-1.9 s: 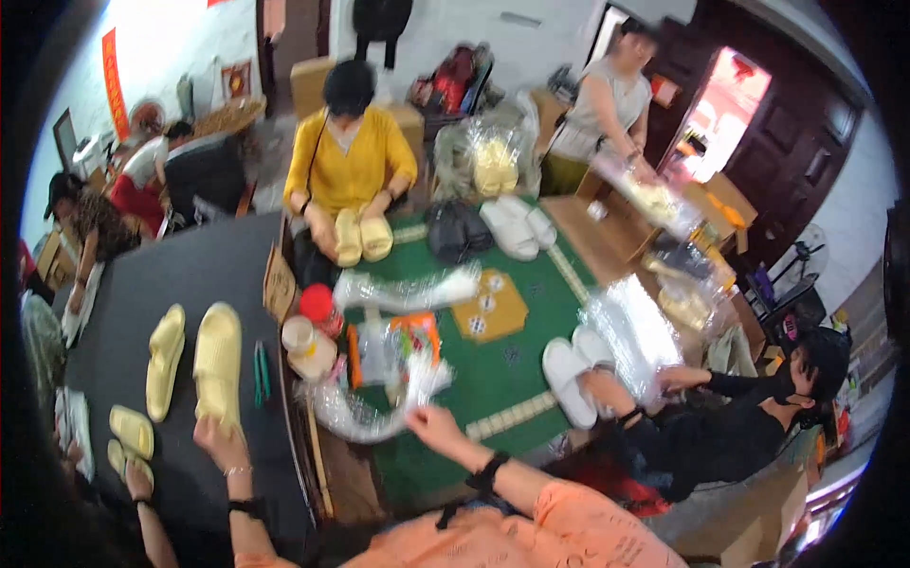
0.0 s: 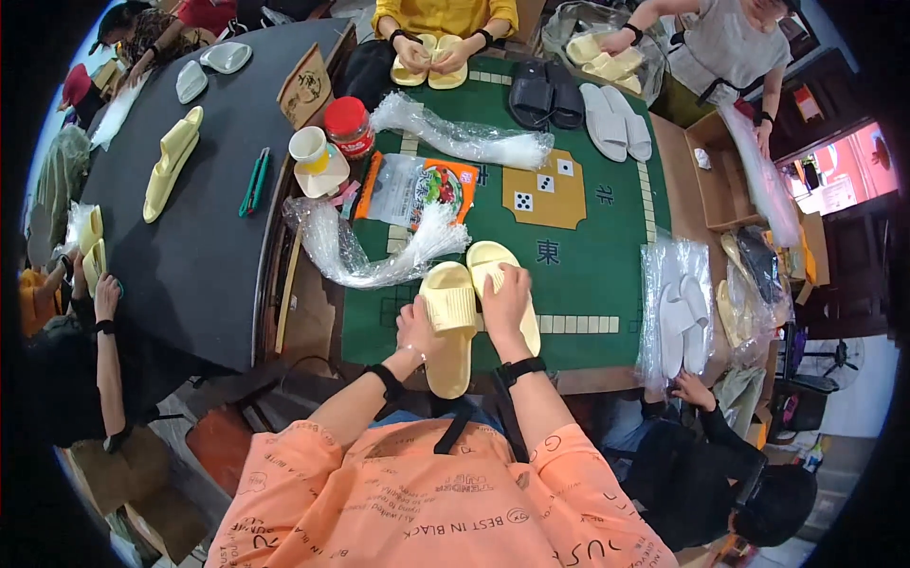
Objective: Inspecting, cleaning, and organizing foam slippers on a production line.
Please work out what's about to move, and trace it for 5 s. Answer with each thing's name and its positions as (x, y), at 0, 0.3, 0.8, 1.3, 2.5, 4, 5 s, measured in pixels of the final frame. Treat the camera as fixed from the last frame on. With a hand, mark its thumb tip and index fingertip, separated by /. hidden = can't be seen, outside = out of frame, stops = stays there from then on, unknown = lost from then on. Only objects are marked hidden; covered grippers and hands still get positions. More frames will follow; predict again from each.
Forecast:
thin clear plastic tie: hidden (441, 259) (520, 243) hidden (441, 372) hidden hidden
left hand: (441, 335)/(423, 304) (393, 288)/(385, 249) (379, 271)/(375, 264) (381, 263)/(373, 253) (435, 377)/(427, 379) (463, 283)/(459, 286) (436, 256)/(438, 254)
right hand: (484, 281)/(503, 271) (452, 241)/(450, 247) (547, 241)/(542, 242) (709, 421)/(703, 426) (447, 371)/(446, 374) (445, 334)/(446, 334) (394, 309)/(398, 310)

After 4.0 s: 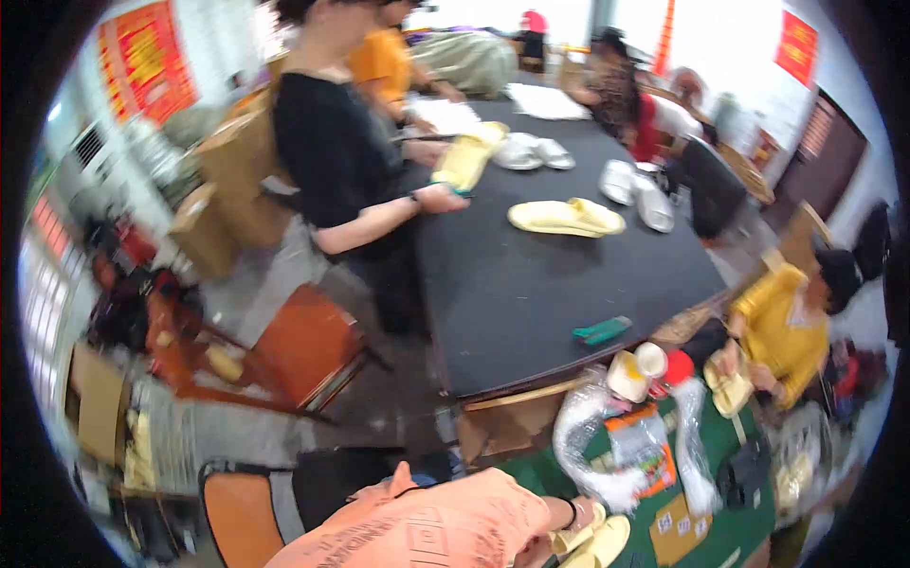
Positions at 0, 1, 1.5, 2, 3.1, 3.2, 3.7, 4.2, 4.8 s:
yellow foam slipper: (576, 530) (558, 531) (549, 531) (537, 527) (551, 535) stops
yellow foam slipper: (600, 545) (589, 549) (583, 551) (578, 541) (577, 551) stops
left hand: (588, 521)/(583, 518) (610, 497)/(609, 496) (604, 511)/(607, 512) (603, 501)/(607, 503) (615, 509)/(611, 507) (618, 509)/(614, 506) (611, 495)/(612, 496) (601, 513)/(595, 518) (602, 514)/(603, 517)
right hand: (541, 528)/(537, 527) (548, 486)/(546, 488) (562, 562)/(554, 557) (564, 549)/(557, 549) (603, 539)/(609, 539) (616, 525)/(620, 524) (609, 527)/(609, 525) stops

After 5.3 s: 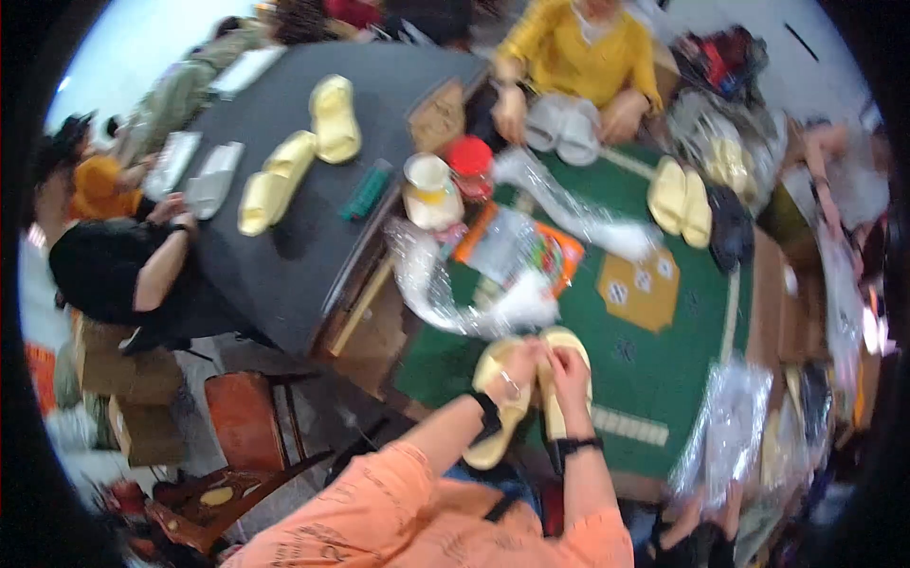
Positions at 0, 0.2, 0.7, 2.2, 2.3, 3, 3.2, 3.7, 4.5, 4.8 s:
yellow foam slipper: (495, 403) (495, 403) (495, 403) (495, 403) (495, 403) (495, 403) (495, 403) (491, 402) (231, 336) (269, 262)
yellow foam slipper: (564, 386) (564, 386) (564, 386) (564, 386) (564, 386) (564, 386) (564, 386) (562, 404) (256, 343) (292, 288)
thin clear plastic tie: (548, 348) (548, 350) hidden (542, 345) (542, 345) (544, 349) (543, 351) (552, 365) (235, 248) (291, 201)
left hand: (537, 352)/(540, 356) (545, 345)/(545, 352) (538, 346)/(539, 350) (540, 347)/(541, 348) (540, 346)/(541, 348) (543, 348)/(542, 349) (541, 348)/(542, 350) (540, 355)/(540, 357) (232, 246)/(238, 250) (290, 198)/(293, 200)
right hand: (552, 355)/(555, 353) (553, 355)/(553, 354) (558, 348)/(556, 349) (550, 349)/(549, 347) (550, 350)/(548, 347) (548, 353)/(548, 348) (547, 354)/(546, 350) (564, 379)/(566, 384) (239, 277)/(242, 276) (306, 209)/(305, 207)

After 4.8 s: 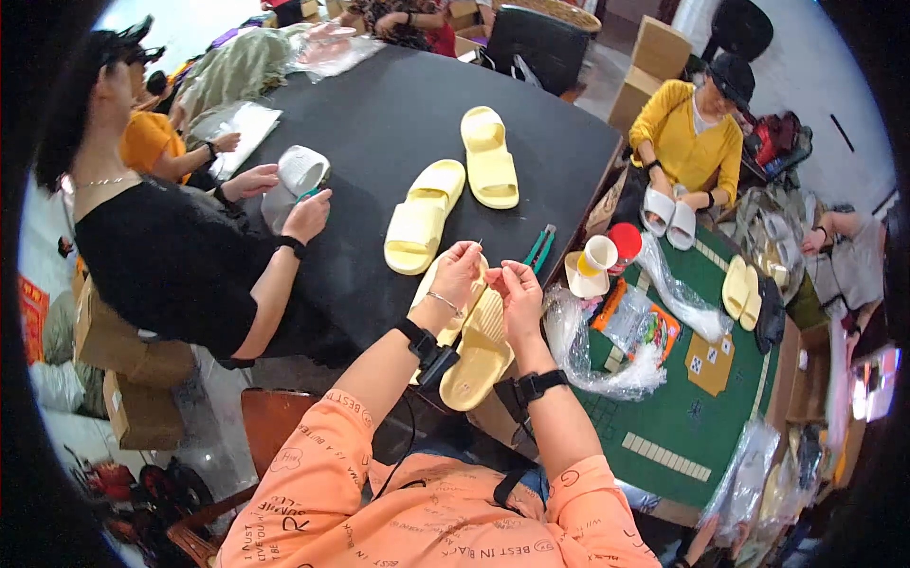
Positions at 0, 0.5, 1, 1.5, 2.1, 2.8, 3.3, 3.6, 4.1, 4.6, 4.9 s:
yellow foam slipper: (441, 312) (438, 303) (438, 303) (438, 303) (438, 303) (438, 303) (438, 303) (445, 312) (480, 349) (655, 442) (656, 448)
yellow foam slipper: (481, 349) (484, 341) (484, 341) (484, 341) (484, 341) (484, 341) (484, 341) (484, 341) (541, 346) (678, 463) (676, 472)
yellow foam slipper: (417, 231) (417, 231) (417, 231) (417, 231) (417, 231) (417, 231) (417, 231) (417, 231) (417, 231) (415, 230) (423, 259)
yellow foam slipper: (438, 186) (438, 186) (438, 186) (438, 186) (438, 186) (438, 186) (438, 186) (438, 186) (438, 186) (437, 188) (453, 203)
thin clear plastic tie: (482, 253) (496, 286) (498, 284) (498, 285) (498, 286) (493, 293) (496, 289) hidden hidden hidden hidden
left hand: (476, 248)/(480, 251) (491, 284)/(491, 285) unknown
right hand: (508, 270)/(504, 266) (503, 286)/(502, 286) (503, 289)/(499, 289) (504, 289)/(501, 290) (502, 290)/(500, 290) (497, 296)/(496, 300) (501, 290)/(498, 291) (489, 338)/(493, 336) (513, 356)/(514, 361) (671, 452)/(667, 462) (650, 440)/(654, 445)

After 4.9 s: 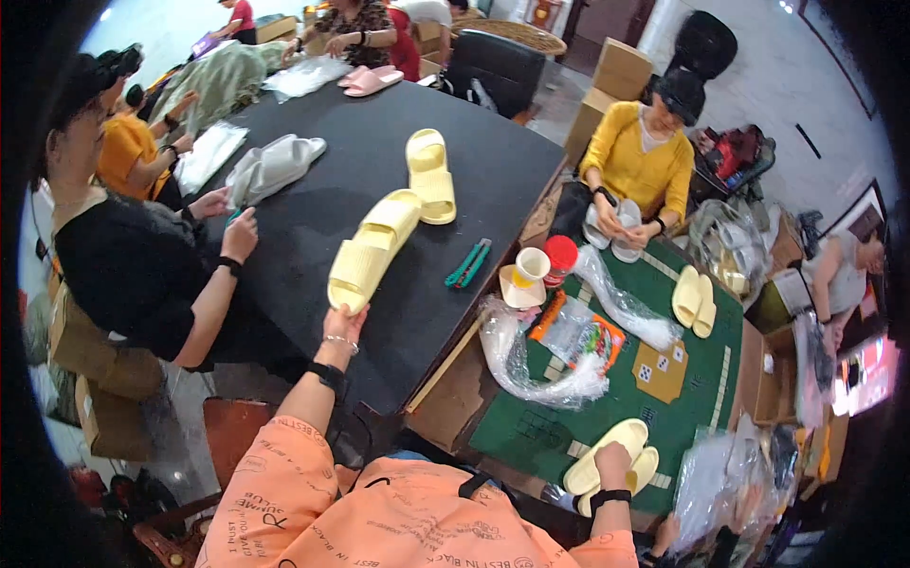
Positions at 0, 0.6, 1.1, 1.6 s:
yellow foam slipper: (361, 270) (399, 348) (408, 335) (406, 327)
yellow foam slipper: (392, 219) (510, 323) (481, 392) (344, 314)
left hand: (344, 302)/(348, 295) (338, 342)/(346, 323) (436, 285)/(437, 259) (339, 317)/(334, 295)
right hand: (600, 448)/(605, 454) (565, 328)/(556, 317) (536, 357)/(525, 349) (418, 342)/(442, 325)

